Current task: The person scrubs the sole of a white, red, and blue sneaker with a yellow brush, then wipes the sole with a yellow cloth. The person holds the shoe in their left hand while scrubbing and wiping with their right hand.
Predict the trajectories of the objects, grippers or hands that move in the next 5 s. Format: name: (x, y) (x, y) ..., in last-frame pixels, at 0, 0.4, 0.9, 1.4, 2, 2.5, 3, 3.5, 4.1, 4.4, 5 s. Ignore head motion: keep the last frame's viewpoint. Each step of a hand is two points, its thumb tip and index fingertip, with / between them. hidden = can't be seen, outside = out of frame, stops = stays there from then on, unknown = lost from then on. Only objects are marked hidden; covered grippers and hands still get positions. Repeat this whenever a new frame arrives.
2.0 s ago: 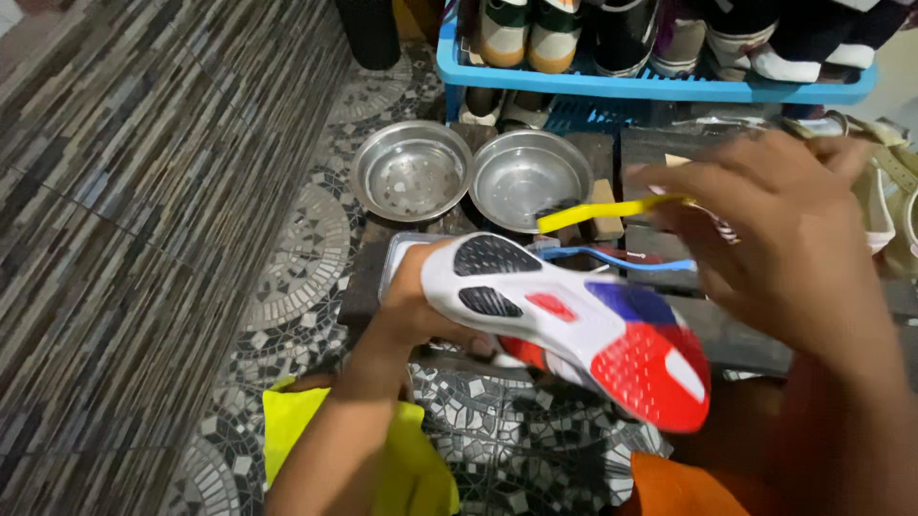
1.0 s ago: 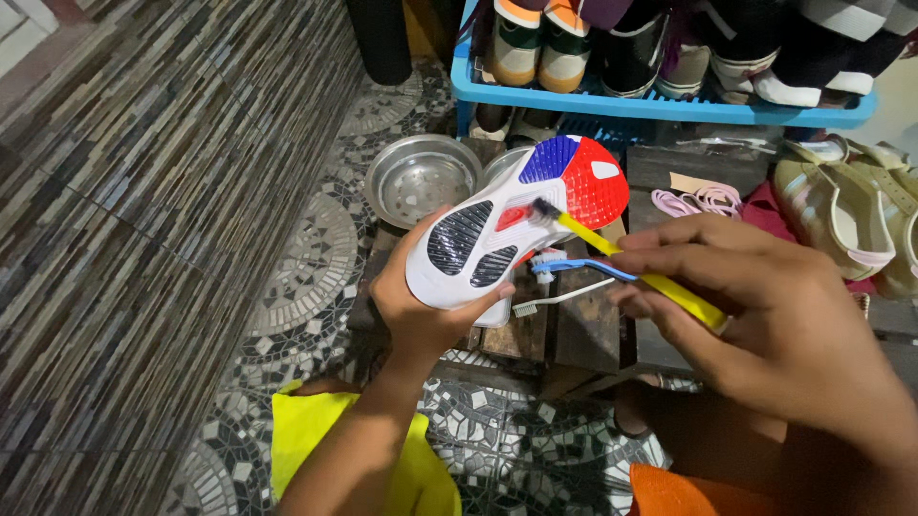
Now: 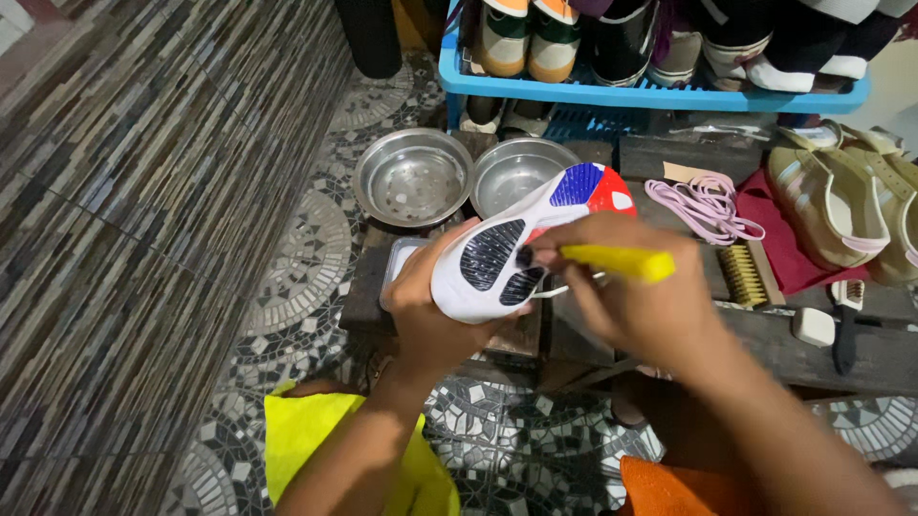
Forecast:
white, red and blue sneaker: (525, 239) (529, 234) (533, 237) (530, 236) (512, 259) (511, 254) (519, 244) (513, 225) (400, 176) (383, 185) (385, 185)
yellow toothbrush: (600, 257) (547, 298) (542, 291) (528, 283) (595, 167) (593, 178) (626, 154) (761, 107) (556, 290) (502, 315) (483, 269)
left hand: (533, 306)/(473, 227) (518, 291)/(475, 226) (523, 285)/(480, 222) (531, 288)/(481, 229) (533, 307)/(490, 230) (536, 307)/(482, 231) (534, 297)/(476, 223) (504, 282)/(446, 215) (412, 244)/(318, 198) (396, 250)/(304, 208) (393, 249)/(304, 197)
right hand: (565, 255)/(549, 251) (525, 354)/(525, 266) (541, 279)/(513, 258) (542, 265)/(525, 250) (543, 219)/(556, 221) (539, 226)/(566, 240) (562, 197)/(592, 213) (678, 124)/(684, 155) (565, 324)/(515, 266) (563, 394)/(464, 278) (513, 279)/(502, 262)

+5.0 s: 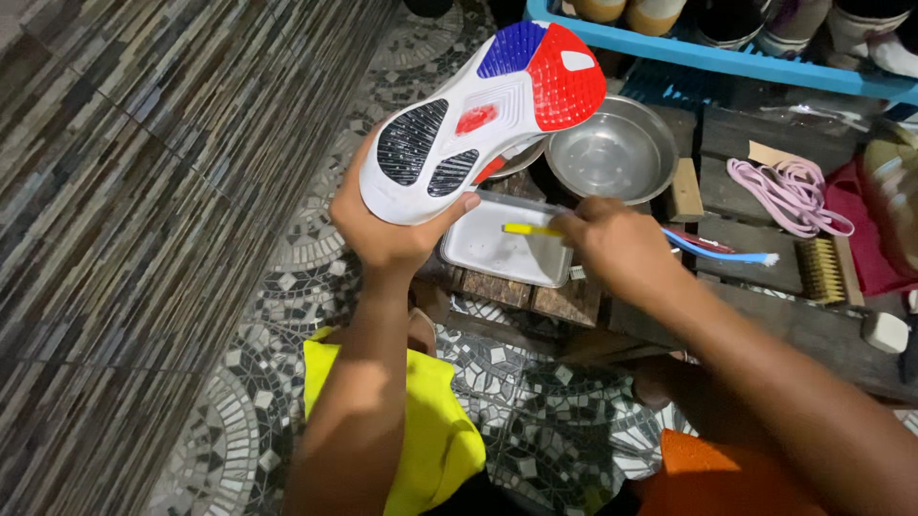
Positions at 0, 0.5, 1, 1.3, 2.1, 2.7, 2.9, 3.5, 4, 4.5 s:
white, red and blue sneaker: (482, 122) (497, 126) (510, 131) (501, 128) (491, 114) (503, 119) (513, 121) (530, 123) (628, 187) (575, 267)
yellow toothbrush: (545, 231) (539, 227) (520, 248) (546, 229) (589, 219) (615, 291) (615, 269) (732, 319) stops
yellow cloth: (410, 421) (410, 421) (410, 421) (410, 421) (410, 421) (410, 421) (410, 421) (410, 421) (454, 379) (646, 428)
white toothbrush: (578, 272) (578, 272) (578, 272) (578, 272) (578, 272) (609, 268) (607, 262) (843, 414) stops
left hand: (476, 195)/(393, 124) (487, 196)/(410, 126) (497, 204)/(426, 131) (490, 203)/(421, 135) (493, 188)/(405, 125) (497, 190)/(420, 127) (502, 197)/(425, 131) (511, 210)/(428, 136) (572, 312)/(475, 154) (547, 362)/(459, 245)
right hand: (572, 245)/(563, 226) (556, 236)/(559, 227) (539, 260)/(536, 266) (559, 240)/(559, 234) (591, 237)/(595, 229) (623, 294)/(621, 282) (630, 270)/(628, 256) (562, 336)/(558, 317) (440, 355)/(430, 276) (673, 369)/(669, 275)

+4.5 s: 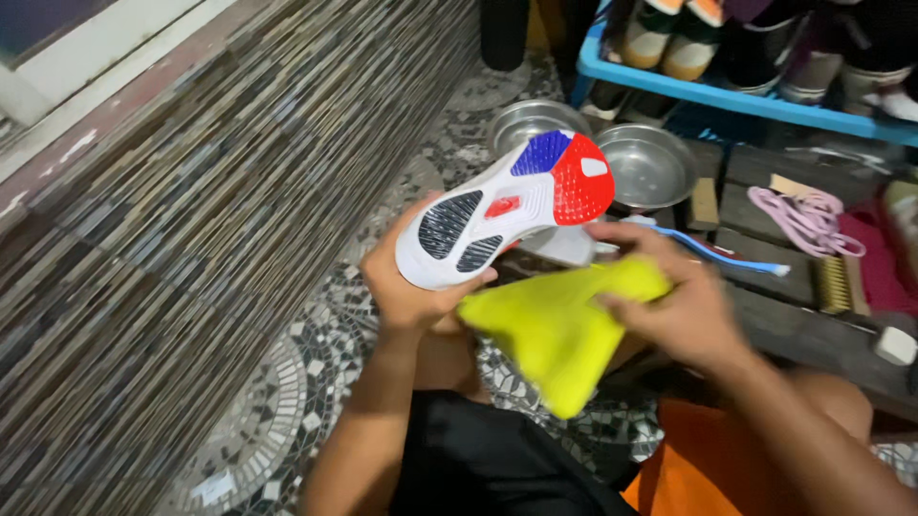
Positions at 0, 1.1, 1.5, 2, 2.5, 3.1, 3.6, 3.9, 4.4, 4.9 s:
white, red and blue sneaker: (506, 209) (514, 284) (533, 241) (535, 247) (531, 257) (554, 246) (548, 229) (545, 226) (559, 237) (549, 230)
yellow cloth: (567, 322) (556, 252) (525, 286) (576, 264) (596, 260) (602, 279) (601, 291) (627, 273) (586, 284) (586, 284)
left hand: (492, 272)/(436, 200) (517, 299)/(492, 252) (509, 298)/(482, 251) (534, 304)/(491, 249) (528, 314)/(489, 258) (534, 306)/(497, 250) (531, 285)/(478, 235) (529, 281)/(474, 232) (517, 271)/(503, 234) (518, 281)/(489, 228)
right hand: (606, 304)/(595, 234) (547, 209)/(555, 202) (520, 293)/(496, 277) (525, 303)/(513, 312) (548, 318)/(529, 312) (559, 349)/(555, 290) (577, 325)/(567, 296) (608, 271)/(606, 268) (526, 348)/(515, 305) (530, 355)/(547, 340)

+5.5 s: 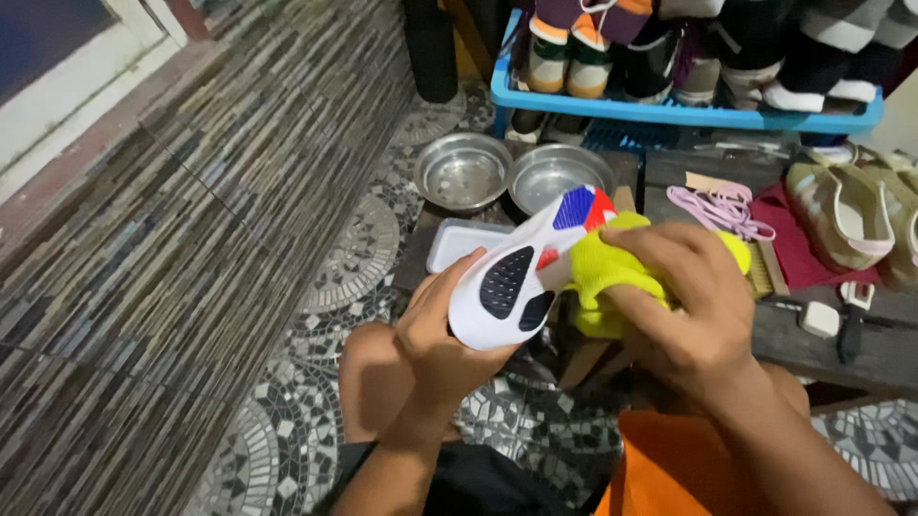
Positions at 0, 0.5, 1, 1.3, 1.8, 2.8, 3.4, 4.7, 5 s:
white, red and blue sneaker: (532, 265) (529, 264) (538, 231) (559, 189) (565, 192) (545, 204) (542, 210) (537, 218) (533, 219)
yellow cloth: (620, 272) (592, 271) (604, 227) (590, 223) (570, 238) (541, 248) (574, 249) (567, 265) (561, 274)
left hand: (534, 305)/(480, 257) (509, 308)/(477, 264) (535, 275)/(502, 206) (533, 255)/(495, 202) (532, 251)/(497, 204) (500, 240)/(485, 209) (515, 260)/(483, 208) stops
right hand: (609, 304)/(621, 289) (609, 261)/(598, 253) (629, 193)/(613, 196) (525, 342)/(530, 241) (550, 228)/(563, 212) (499, 281)/(504, 238) (565, 271)/(550, 244) (566, 251)/(540, 248) (562, 247)/(535, 250)

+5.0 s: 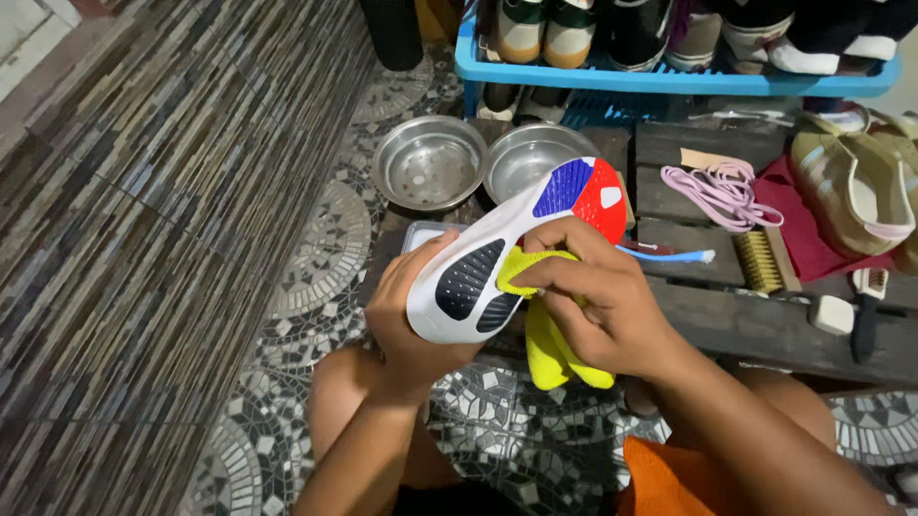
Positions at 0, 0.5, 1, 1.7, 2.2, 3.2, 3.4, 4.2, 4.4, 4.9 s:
white, red and blue sneaker: (514, 247) (503, 243) (520, 252) (512, 249) (519, 260) (539, 262) (528, 263) (525, 268) (525, 262) (508, 222)
yellow cloth: (551, 315) (575, 281) (610, 251) (594, 266) (601, 282) (591, 366) (627, 303) (609, 278) (602, 311) (650, 261)
left hand: (494, 298)/(448, 238) (487, 305)/(436, 251) (502, 307)/(462, 245) (495, 303)/(443, 245) (516, 316)/(467, 243) (520, 313)/(484, 260) (518, 310)/(472, 247) (511, 323)/(466, 252) (509, 302)/(459, 248) (498, 299)/(434, 247)
right hand: (551, 280)/(518, 287) (508, 304)/(517, 288) (588, 259)/(574, 259) (587, 253)/(564, 258) (583, 254)/(564, 258) (564, 301)/(539, 299) (645, 251)/(631, 222) (579, 236)/(604, 216) (576, 287)/(570, 284) (681, 185)/(701, 150)

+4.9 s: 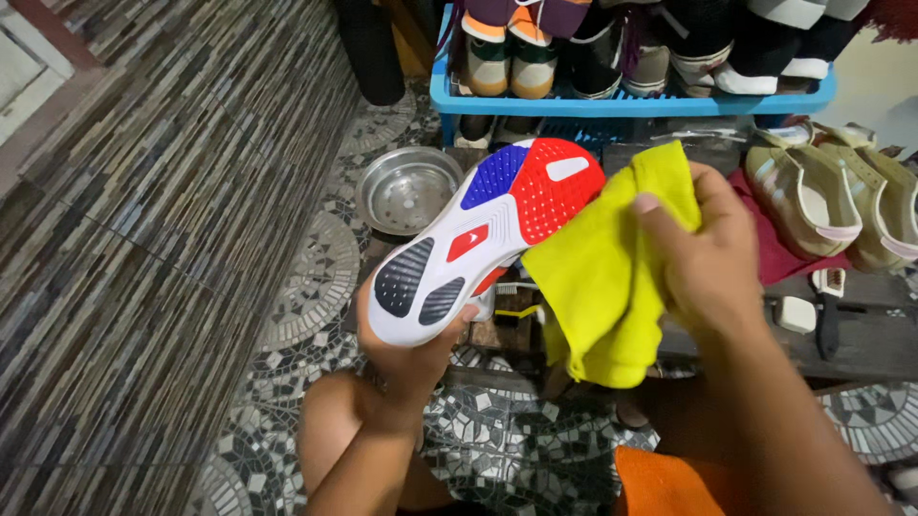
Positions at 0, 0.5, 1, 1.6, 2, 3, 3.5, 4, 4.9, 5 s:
white, red and blue sneaker: (480, 241) (551, 256) (513, 342) (504, 333) (494, 336) (488, 334) (483, 331) (489, 335) (443, 218) (451, 217)
yellow cloth: (614, 269) (660, 227) (586, 264) (574, 275) (531, 340) (538, 359) (518, 363) (551, 315) (511, 264) (512, 265)
left hand: (475, 313)/(412, 268) (448, 352)/(471, 286) (477, 378)/(507, 264) (464, 341)/(486, 292) (453, 300)/(477, 291) (430, 283)/(497, 260) (431, 275)/(495, 262) (422, 260)/(499, 250) (371, 216)/(437, 190) (379, 221)/(433, 198)
right hand: (634, 198)/(651, 167) (631, 194)/(685, 149) (547, 274)/(569, 187) (578, 265)/(569, 214) (504, 320)/(481, 300) (492, 325)/(482, 292) (492, 337)/(477, 306) (494, 325)/(463, 322) (462, 306)/(436, 291) (479, 308)/(448, 290)

